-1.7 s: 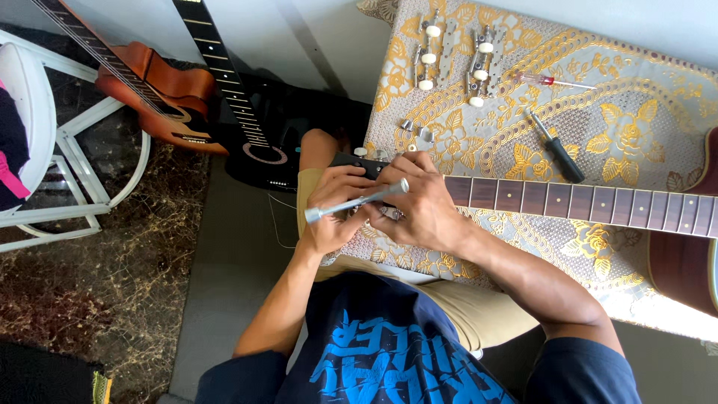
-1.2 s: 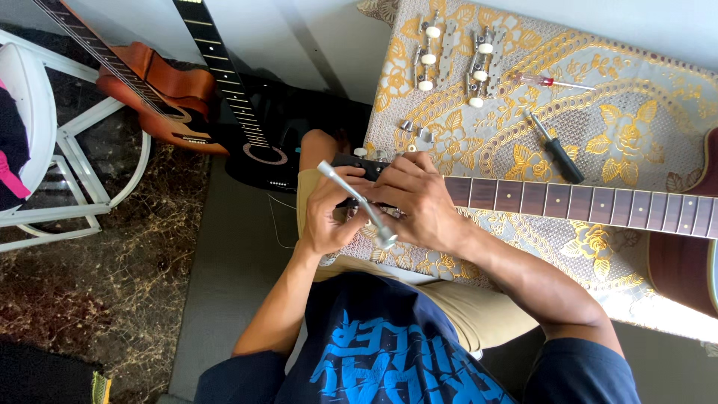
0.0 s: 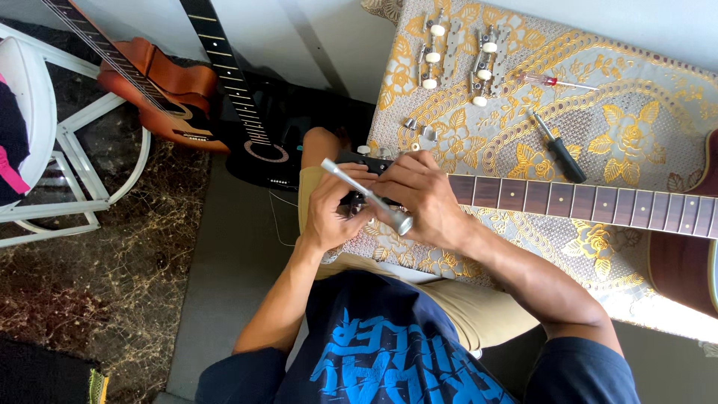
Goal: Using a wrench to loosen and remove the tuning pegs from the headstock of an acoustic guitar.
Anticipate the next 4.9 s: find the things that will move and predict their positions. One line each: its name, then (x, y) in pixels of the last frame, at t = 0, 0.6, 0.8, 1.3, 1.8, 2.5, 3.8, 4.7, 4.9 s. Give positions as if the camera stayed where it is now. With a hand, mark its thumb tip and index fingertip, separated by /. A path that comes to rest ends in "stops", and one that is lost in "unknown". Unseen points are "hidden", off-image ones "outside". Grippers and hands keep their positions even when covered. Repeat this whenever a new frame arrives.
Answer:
silver Y-shaped socket wrench: (368, 194) (529, 153) (579, 144) (572, 138) (576, 140) (543, 156) (393, 203) stops
small metal tuning peg bushing: hidden hidden hidden (383, 200) (403, 146) (421, 125) (410, 121) stops
left hand: (386, 204)/(376, 187) (382, 203)/(382, 193) (382, 201)/(384, 195) (388, 200)/(385, 194) (409, 150)/(406, 143) (418, 128)/(429, 119) (392, 200)/(395, 188) (407, 203)/(399, 197) (406, 202)/(400, 198)
right hand: (369, 194)/(370, 196) (512, 162)/(498, 161) (565, 154)/(550, 147) (559, 148)/(544, 145) (566, 152)/(549, 148) (522, 157)/(520, 152) (393, 205)/(398, 203) (397, 197)/(400, 202) (391, 207)/(401, 188)

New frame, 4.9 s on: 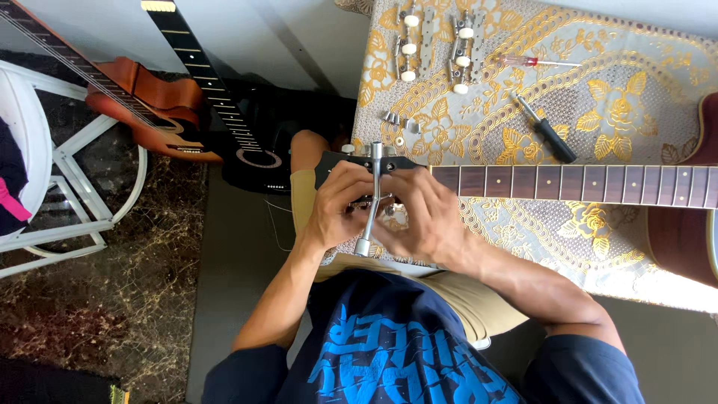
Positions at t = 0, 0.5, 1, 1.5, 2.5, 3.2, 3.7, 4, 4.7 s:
right hand: (371, 205)/(378, 185) (376, 206)/(370, 201) (380, 189)/(373, 199) (376, 198)/(381, 193) stops

